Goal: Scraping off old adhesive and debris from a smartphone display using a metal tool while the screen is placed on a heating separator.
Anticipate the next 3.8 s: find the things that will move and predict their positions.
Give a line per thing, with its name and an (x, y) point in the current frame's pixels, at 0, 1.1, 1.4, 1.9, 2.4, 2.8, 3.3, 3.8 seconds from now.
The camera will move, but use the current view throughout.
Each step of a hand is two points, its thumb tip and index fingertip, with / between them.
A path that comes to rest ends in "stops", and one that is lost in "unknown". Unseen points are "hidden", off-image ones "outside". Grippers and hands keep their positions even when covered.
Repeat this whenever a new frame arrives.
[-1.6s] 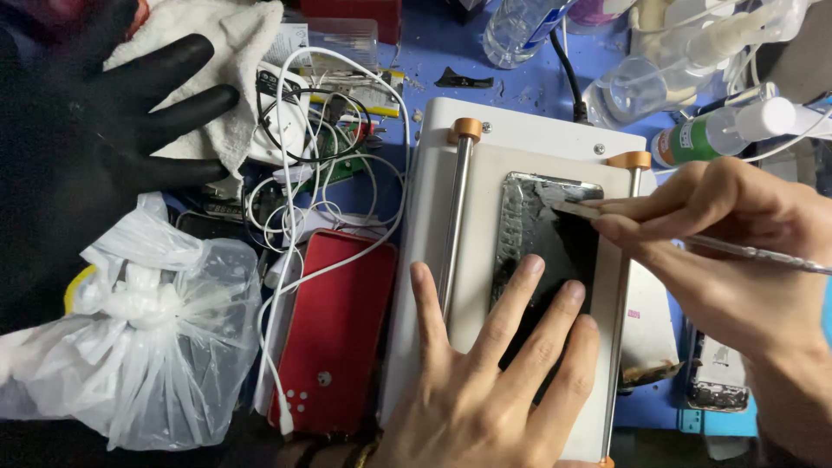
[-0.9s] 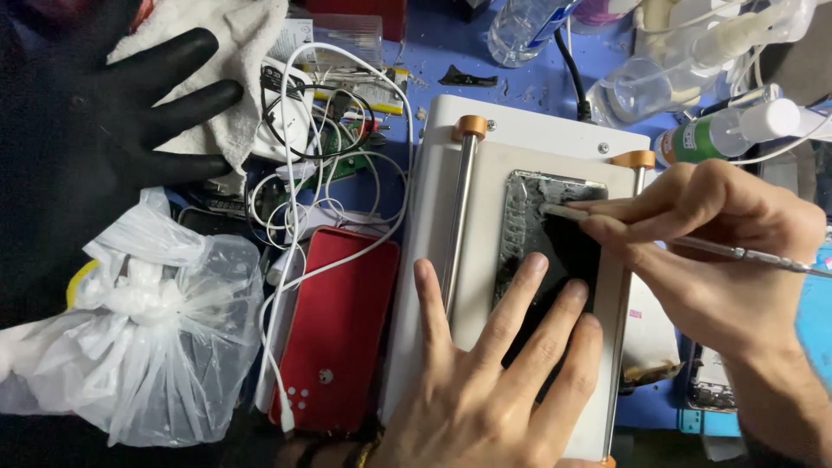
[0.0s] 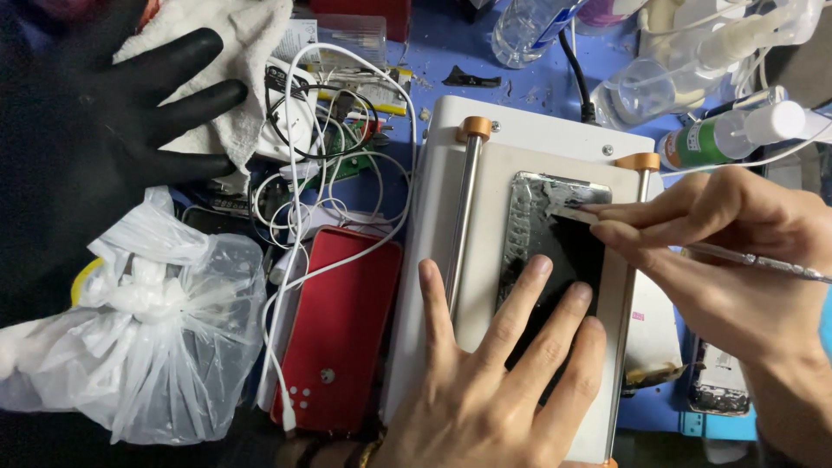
slim metal scraper tool: (729, 255) (731, 255) (736, 253) (726, 252) (715, 254) (724, 261) (729, 265) (715, 266)
left hand: (592, 397)/(582, 328) (592, 398)/(582, 329) (591, 399)/(581, 330) (607, 417)/(582, 330) (596, 406)/(579, 330) (593, 402)/(582, 330) (610, 426)/(579, 331) (624, 466)/(578, 324)
right hand: (620, 230)/(675, 243) (617, 226)/(670, 243) (621, 226)/(679, 250) (616, 225)/(668, 241) (603, 223)/(662, 240) (609, 227)/(669, 246) (615, 229)/(668, 250) (608, 230)/(654, 251)

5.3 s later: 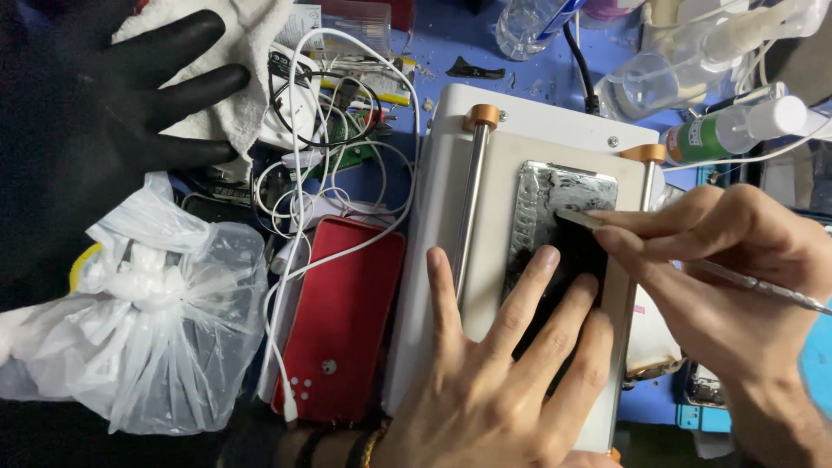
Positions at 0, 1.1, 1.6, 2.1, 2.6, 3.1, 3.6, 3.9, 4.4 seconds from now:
slim metal scraper tool: (732, 276) (724, 289) (714, 279) (722, 289) (713, 299) (727, 312) (714, 320) (713, 317) (707, 305)
left hand: (628, 461)/(594, 319) (638, 456)/(595, 310) (636, 457)/(597, 311) (650, 466)/(589, 296) (652, 457)/(573, 276) (655, 464)/(590, 274) (653, 461)/(584, 277) stops
right hand: (620, 232)/(672, 253) (610, 242)/(656, 261) (603, 235)/(650, 253) (617, 243)/(661, 260) (591, 232)/(652, 258) (616, 249)/(669, 268) (595, 244)/(655, 275) (591, 245)/(652, 275) (588, 237)/(636, 257)

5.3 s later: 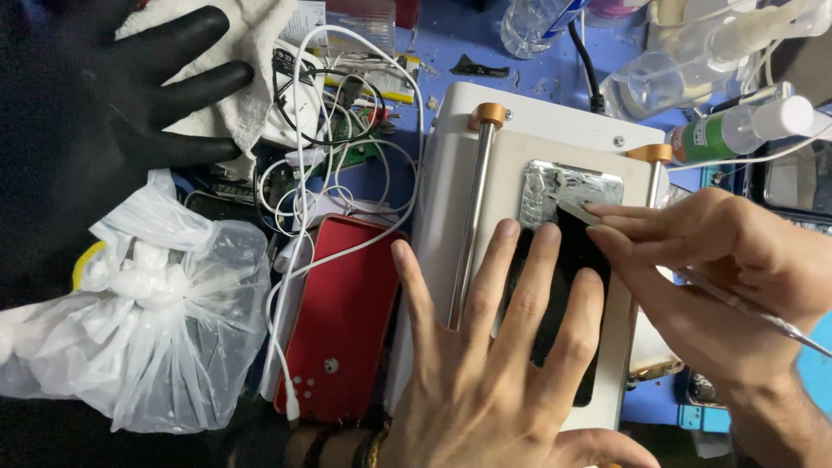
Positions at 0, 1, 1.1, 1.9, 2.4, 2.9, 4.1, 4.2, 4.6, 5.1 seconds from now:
slim metal scraper tool: (723, 295) (702, 304) (715, 314) (735, 311) (719, 309) (697, 306) (706, 330) (698, 315) (687, 318) (703, 298)
left hand: (651, 456)/(584, 275) (658, 463)/(588, 268) (654, 459)/(590, 273) outside/(564, 274) (654, 467)/(576, 268) (646, 455)/(578, 265) (653, 463)/(579, 262) stops
right hand: (610, 241)/(664, 258) (582, 228)/(635, 253) (600, 236)/(652, 270) (597, 237)/(644, 262) (584, 234)/(615, 241) (577, 224)/(622, 250) (584, 250)/(618, 253) (580, 236)/(619, 247) (572, 239)/(614, 254) (579, 224)/(623, 240)

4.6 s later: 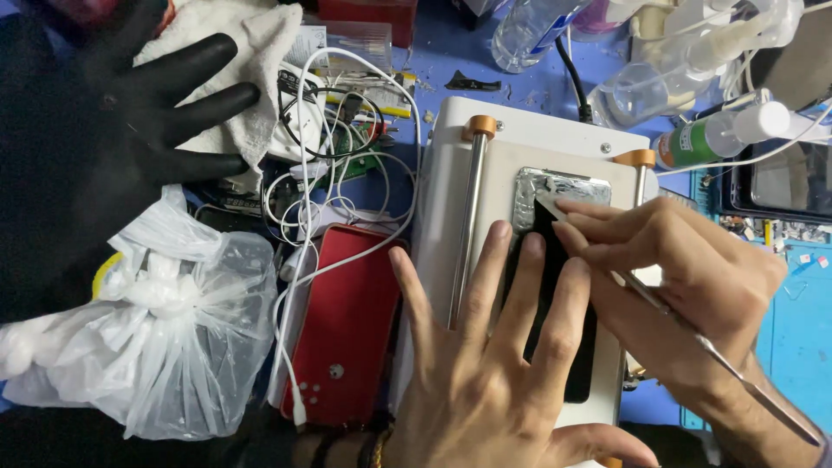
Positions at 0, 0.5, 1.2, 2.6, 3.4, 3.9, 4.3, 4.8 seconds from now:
slim metal scraper tool: (676, 316) (691, 297) (705, 300) (709, 279) (709, 278) (703, 278) (699, 290) (693, 306)
right hand: (565, 243)/(606, 256) (572, 229)/(614, 243) (584, 238)/(626, 256) (599, 234)/(650, 254) (597, 232)/(642, 249) (587, 226)/(635, 243) (583, 231)/(635, 251) (579, 251)/(613, 253)

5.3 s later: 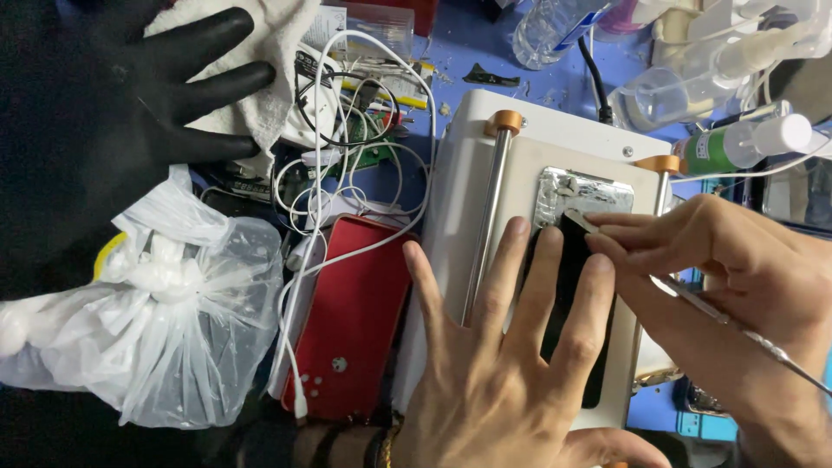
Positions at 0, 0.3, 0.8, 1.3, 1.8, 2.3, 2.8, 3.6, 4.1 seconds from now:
slim metal scraper tool: (722, 317) (715, 309) (720, 314) (729, 303) (721, 289) (715, 292) (710, 296) (709, 292) (706, 301)
right hand: (597, 254)/(632, 262) (597, 238)/(631, 248) (604, 253)/(638, 262) (615, 251)/(653, 265) (608, 238)/(651, 251) (604, 241)/(649, 257) (597, 233)/(639, 247) (595, 217)/(644, 242) (601, 233)/(629, 244)

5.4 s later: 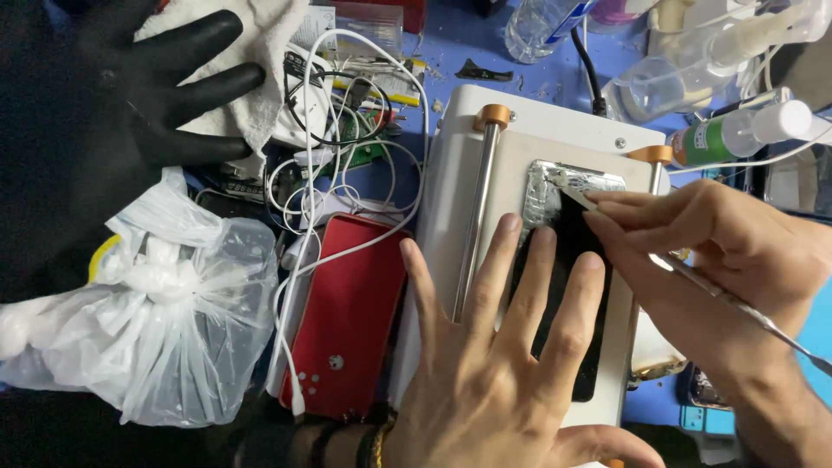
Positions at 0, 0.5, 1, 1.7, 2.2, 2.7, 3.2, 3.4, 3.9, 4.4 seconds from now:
slim metal scraper tool: (715, 290) (736, 284) (736, 275) (723, 261) (732, 262) (739, 266) (737, 264) (728, 263) (718, 259) (752, 263)
right hand: (604, 229)/(644, 247) (618, 234)/(664, 252) (619, 230)/(661, 244) (611, 211)/(652, 229) (617, 217)/(668, 234) (620, 222)/(669, 238) (618, 218)/(666, 235) (610, 213)/(655, 231) (603, 207)/(648, 228) (638, 225)/(681, 229)

